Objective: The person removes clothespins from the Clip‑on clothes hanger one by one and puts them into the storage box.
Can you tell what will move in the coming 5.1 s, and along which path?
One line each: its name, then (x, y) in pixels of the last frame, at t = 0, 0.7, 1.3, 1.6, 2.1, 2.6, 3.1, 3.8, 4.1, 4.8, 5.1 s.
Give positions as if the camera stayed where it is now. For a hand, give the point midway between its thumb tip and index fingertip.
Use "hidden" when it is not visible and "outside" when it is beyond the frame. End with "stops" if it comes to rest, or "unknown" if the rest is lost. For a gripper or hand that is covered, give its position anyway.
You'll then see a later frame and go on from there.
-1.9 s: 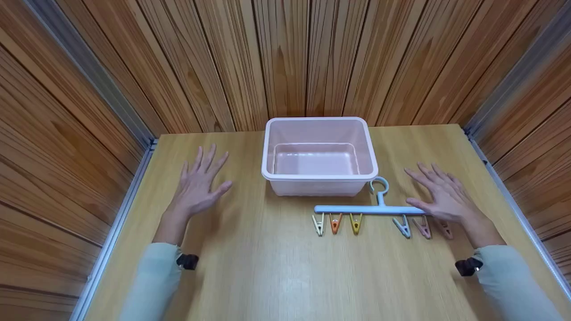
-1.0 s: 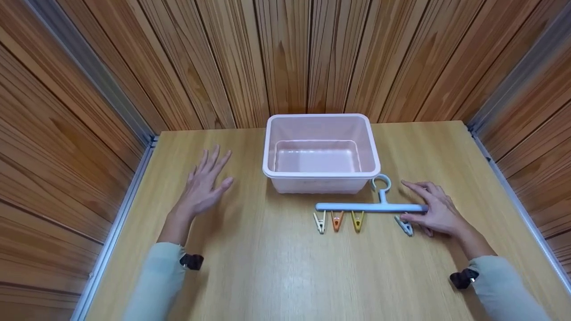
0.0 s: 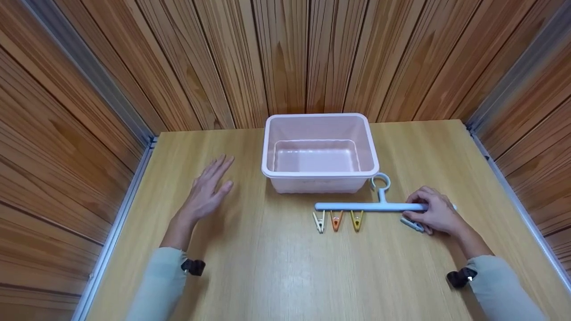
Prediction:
light blue clip hanger: (384, 206) (386, 203) (389, 201) (395, 196) (403, 191) (403, 188) (401, 183) (396, 174) (393, 169) (382, 164) (375, 166)
left hand: (237, 170) (237, 172) (237, 173) (239, 173) (242, 175) (242, 166) (246, 161) (253, 159) (256, 159) (263, 152) (269, 149)
right hand: (409, 210) (413, 208) (414, 204) (420, 200) (427, 197) (426, 193) (424, 189) (420, 182) (417, 179) (406, 173) (399, 173)

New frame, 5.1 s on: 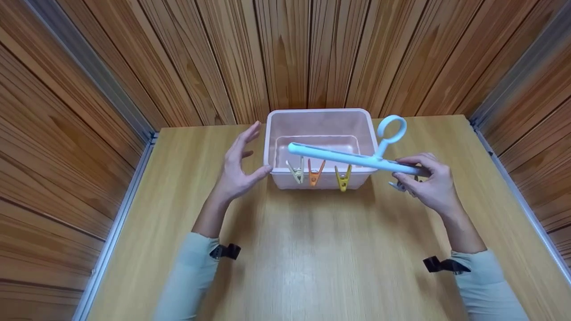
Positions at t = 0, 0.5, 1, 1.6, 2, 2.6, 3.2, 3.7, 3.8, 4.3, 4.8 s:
light blue clip hanger: (376, 162) (368, 159) (355, 158) (345, 160) (339, 162) (334, 165) (334, 164) (334, 170) (336, 170) (331, 171) (321, 168)
left hand: (269, 145) (275, 145) (284, 150) (295, 156) (301, 161) (294, 174) (290, 168) (292, 171) (293, 171) (294, 174) (286, 173)
right hand: (401, 169) (395, 163) (385, 161) (376, 162) (368, 162) (364, 164) (364, 166) (366, 174) (366, 173) (362, 173) (374, 166)

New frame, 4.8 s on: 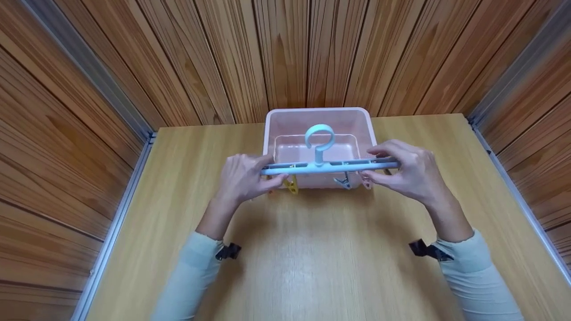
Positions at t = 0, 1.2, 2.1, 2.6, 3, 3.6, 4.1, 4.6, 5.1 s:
light blue clip hanger: (319, 167) (297, 151) (312, 158) (315, 161) (317, 163) (315, 166) (310, 165) stops
pink clothespin: hidden (381, 149) (393, 155) (401, 152) (404, 153) (409, 159) stops
pink clothespin: (366, 183) (351, 156) (366, 160) (369, 162) (372, 165) (370, 173) (363, 171) (363, 172) (364, 177)
left hand: (283, 172) (266, 168) (283, 174) (289, 180) (290, 181) (289, 184) (279, 180) (278, 179) (281, 188)
right hand: (372, 164) (393, 151) (394, 147) (396, 144) (399, 149) (401, 153) (398, 158) (401, 165) (398, 157)

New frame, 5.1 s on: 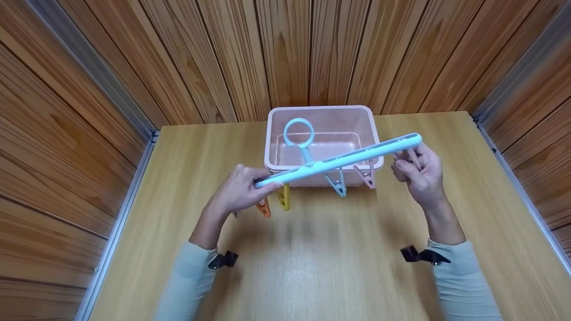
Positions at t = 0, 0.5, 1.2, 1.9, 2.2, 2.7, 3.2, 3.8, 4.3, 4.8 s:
light blue clip hanger: (310, 169) (307, 165) (308, 164) (312, 163) (311, 162) (306, 163) (305, 162) (300, 162) (292, 160) (295, 163)
pink clothespin: (410, 160) (404, 158) (397, 159) (406, 154) (409, 153) (406, 156) (405, 156) (400, 160) stops
pink clothespin: (367, 177) (361, 170) (361, 170) (368, 168) (367, 168) (361, 173) (360, 167) (356, 168) (346, 162) (352, 166)
left hand: (282, 188) (279, 181) (279, 179) (283, 182) (280, 182) (276, 182) (274, 176) (263, 175) stops
right hand: (400, 156) (394, 151) (383, 159) (392, 153) (394, 150) (392, 154) (391, 153) (389, 156) (389, 152) (397, 157)

